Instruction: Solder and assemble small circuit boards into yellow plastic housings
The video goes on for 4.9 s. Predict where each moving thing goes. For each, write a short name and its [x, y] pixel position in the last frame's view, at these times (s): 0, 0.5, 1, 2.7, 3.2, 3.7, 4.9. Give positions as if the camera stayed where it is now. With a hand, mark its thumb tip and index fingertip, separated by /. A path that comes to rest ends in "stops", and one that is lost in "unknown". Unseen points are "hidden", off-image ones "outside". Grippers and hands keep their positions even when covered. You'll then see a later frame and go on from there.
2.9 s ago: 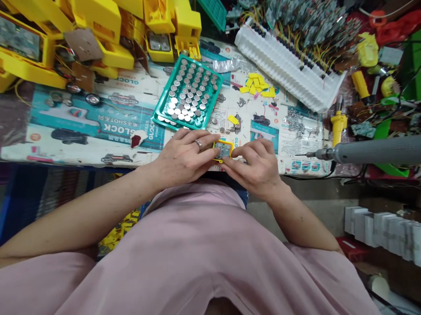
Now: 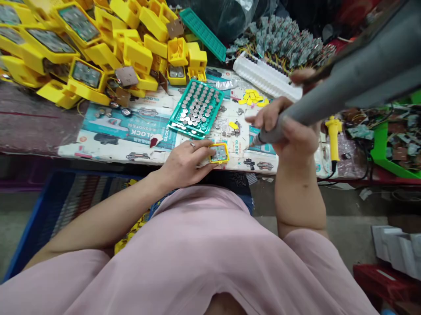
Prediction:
yellow plastic housing with fitted circuit board: [219, 153] [219, 155] [233, 149] [235, 150] [237, 154] [237, 154] [232, 150]
grey electric screwdriver: [342, 88] [313, 61] hidden outside hidden [402, 59] hidden
left hand: [215, 164]/[214, 156] [213, 163]/[215, 157] [229, 160]/[227, 151] [239, 133]/[230, 136] unknown
right hand: [285, 125]/[276, 73] [240, 83]/[247, 54] unknown

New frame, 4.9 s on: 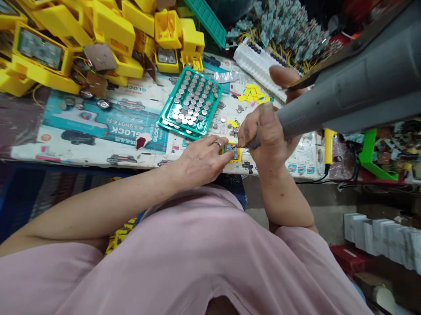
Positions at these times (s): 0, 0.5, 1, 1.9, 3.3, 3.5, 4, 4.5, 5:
yellow plastic housing with fitted circuit board: [231, 153] [235, 153] [182, 148] [192, 155] [203, 154] [200, 153] [191, 150] [192, 150] [202, 149]
grey electric screwdriver: hidden [394, 116] [394, 124] [395, 146] stops
left hand: [224, 159]/[230, 154] [228, 158]/[232, 151] [185, 141]/[188, 131] [198, 150]/[200, 139] [210, 155]/[209, 143] [208, 152]/[207, 140] [202, 150]/[198, 135] [205, 147]/[196, 137] [218, 152]/[207, 136]

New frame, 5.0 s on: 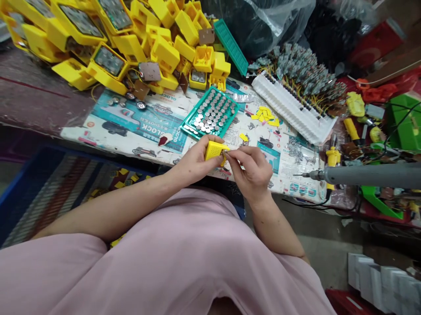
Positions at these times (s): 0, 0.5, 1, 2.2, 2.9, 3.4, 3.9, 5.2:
yellow plastic housing with fitted circuit board: [216, 153] [216, 155] [214, 156] [214, 146] [222, 151] [219, 153] [217, 160] [226, 160]
small yellow battery cover: [243, 137] [243, 137] [243, 137] [243, 137] [243, 137] [243, 137] [243, 137] [239, 166]
left hand: [229, 159]/[221, 144] [227, 160]/[220, 145] [223, 162]/[221, 147] [212, 133]/[221, 134] [225, 165]/[231, 131] [225, 156]/[224, 135] [217, 169]/[225, 145] [223, 152]/[232, 152]
right hand: [228, 156]/[227, 154] [227, 159]/[224, 155] [227, 160]/[220, 158] [230, 156]/[231, 144] [228, 151]/[225, 141] [223, 155]/[222, 143] [225, 155]/[218, 144] [242, 171]/[239, 165]

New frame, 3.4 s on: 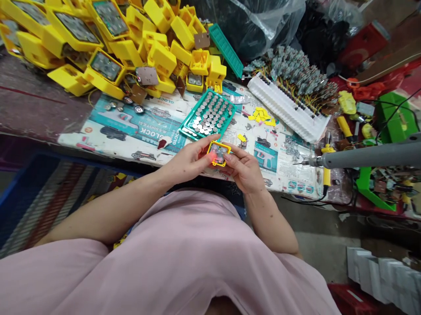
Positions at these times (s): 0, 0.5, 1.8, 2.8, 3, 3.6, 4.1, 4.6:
yellow plastic housing with fitted circuit board: [218, 154] [218, 161] [226, 161] [229, 165] [233, 167] [239, 168] [243, 163] [243, 163]
grey electric screwdriver: [378, 157] [378, 157] [378, 157] [378, 157] [378, 157] outside [411, 136] outside
small yellow battery cover: [241, 137] [241, 137] [238, 166] [234, 164] [237, 165] hidden hidden hidden
left hand: [225, 156]/[223, 136] [217, 170]/[224, 146] [223, 153]/[231, 153] [228, 157]/[236, 158] [233, 159]/[238, 159] [242, 167]/[241, 162] [257, 156]/[253, 154] [293, 160]/[294, 162]
right hand: [223, 156]/[221, 144] [224, 156]/[217, 146] [242, 171]/[239, 166] [230, 176]/[232, 167] [232, 176]/[232, 169] [334, 175]/[336, 139] [340, 159]/[333, 145] [372, 187]/[391, 168]

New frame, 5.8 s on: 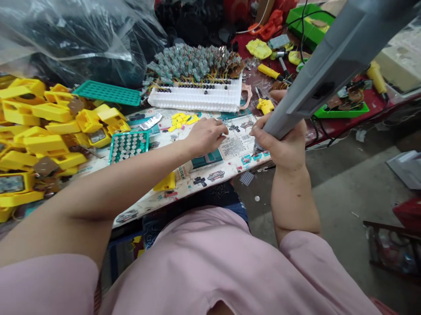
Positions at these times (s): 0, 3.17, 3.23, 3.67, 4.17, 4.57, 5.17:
yellow plastic housing with fitted circuit board: [165, 182] [131, 197] [132, 199] [133, 216] outside hidden hidden
grey electric screwdriver: [326, 70] [191, 113] stops
left hand: [223, 137]/[225, 135] [149, 200]/[131, 175] [149, 201]/[130, 178] [140, 212]/[131, 198] [63, 275]/[73, 257] [80, 154]/[95, 151] [84, 155]/[82, 157]

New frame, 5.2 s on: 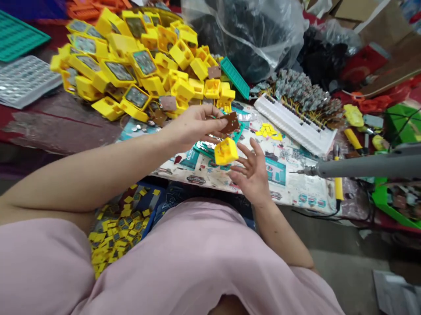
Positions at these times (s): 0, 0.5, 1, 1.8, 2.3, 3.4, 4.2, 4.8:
open yellow plastic housing: [226, 151] [251, 173] [252, 178] [249, 178] [242, 180] [248, 175] [246, 185] [240, 190]
small brown circuit board with wires: [230, 123] [239, 153] [236, 160] [228, 181] [222, 176] [233, 184] [221, 183] [226, 196]
left hand: [229, 123]/[222, 122] [241, 156]/[236, 153] [235, 167]/[232, 159] [229, 182]/[231, 167] [222, 176]/[225, 169] [235, 185]/[231, 178] [228, 174]/[219, 175] [230, 199]/[237, 175]
right hand: [226, 172]/[245, 142] [256, 176]/[252, 161] [259, 180]/[251, 163] [254, 183]/[253, 163] [252, 187]/[242, 184] [250, 186]/[252, 173] [251, 193]/[256, 190] [248, 197]/[248, 193]

